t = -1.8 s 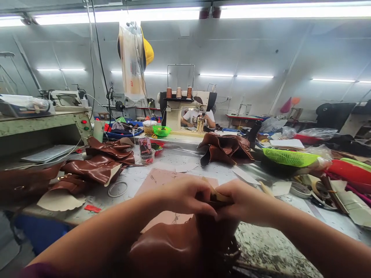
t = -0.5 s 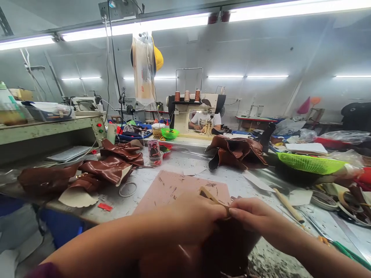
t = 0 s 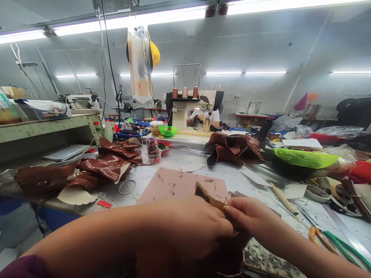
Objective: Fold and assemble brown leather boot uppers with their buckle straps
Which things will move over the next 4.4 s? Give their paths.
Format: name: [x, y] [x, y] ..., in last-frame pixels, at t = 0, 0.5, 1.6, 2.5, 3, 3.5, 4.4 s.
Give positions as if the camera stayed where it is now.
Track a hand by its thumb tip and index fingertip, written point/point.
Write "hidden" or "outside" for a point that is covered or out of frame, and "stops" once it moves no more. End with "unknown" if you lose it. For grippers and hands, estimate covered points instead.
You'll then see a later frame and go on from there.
brown leather boot upper with black lining: [223, 249] [206, 242] [211, 238] [211, 235] [213, 229] [217, 229] [218, 228]
left hand: [210, 249]/[210, 241] [213, 222]/[202, 217] [209, 212]/[205, 207] [218, 210]/[203, 204] [214, 197]/[213, 194] [213, 191]/[200, 190] [210, 193]/[198, 192]
right hand: [223, 210]/[234, 223] [232, 234]/[239, 235] [228, 220]/[226, 221] [225, 220]/[220, 218] [227, 203]/[221, 204] [227, 202]/[223, 204] [223, 201]/[219, 201]

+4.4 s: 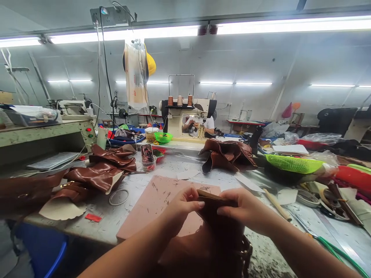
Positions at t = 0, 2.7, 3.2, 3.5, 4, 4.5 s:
brown leather boot upper with black lining: [216, 241] [223, 196] [199, 208] [184, 205] [191, 211] [192, 210]
left hand: [206, 204]/[194, 203] [184, 184]/[184, 192] [161, 206]/[164, 213] [170, 222]/[173, 223] [175, 230]/[179, 210] [177, 230]/[183, 210]

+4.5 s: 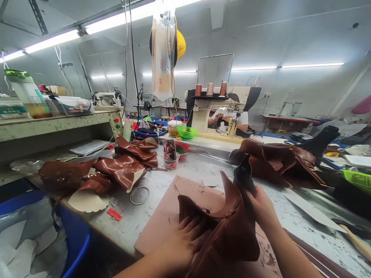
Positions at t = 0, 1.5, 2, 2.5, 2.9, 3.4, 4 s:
brown leather boot upper with black lining: [225, 232] [228, 248] [226, 246] [224, 247] [223, 242] [219, 239] [215, 234]
left hand: [205, 254]/[213, 229] [189, 255]/[202, 249] [187, 240]/[200, 237] [188, 239]/[198, 242] [188, 237]/[197, 240] [184, 229]/[193, 232] [181, 225]/[192, 226]
right hand: [241, 189]/[240, 190] [240, 248]/[231, 237] unknown

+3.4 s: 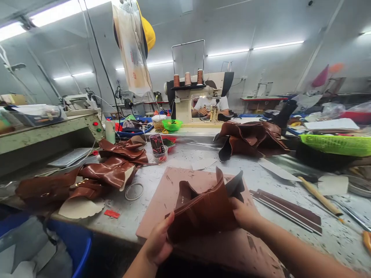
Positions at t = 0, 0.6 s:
right hand: [218, 217]/[215, 218] [234, 219]/[232, 220]

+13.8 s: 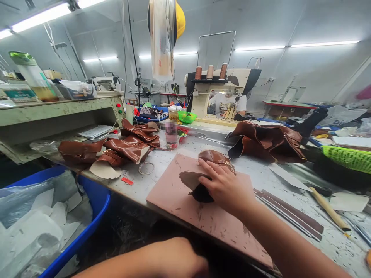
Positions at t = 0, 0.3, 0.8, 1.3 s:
brown leather boot upper with black lining: [209, 171] [205, 165] [209, 181] [224, 185]
left hand: outside [213, 202]/[214, 185] unknown
right hand: [210, 182]/[201, 181] [218, 173]/[215, 172] [239, 183]/[242, 191] [260, 189]/[258, 193]

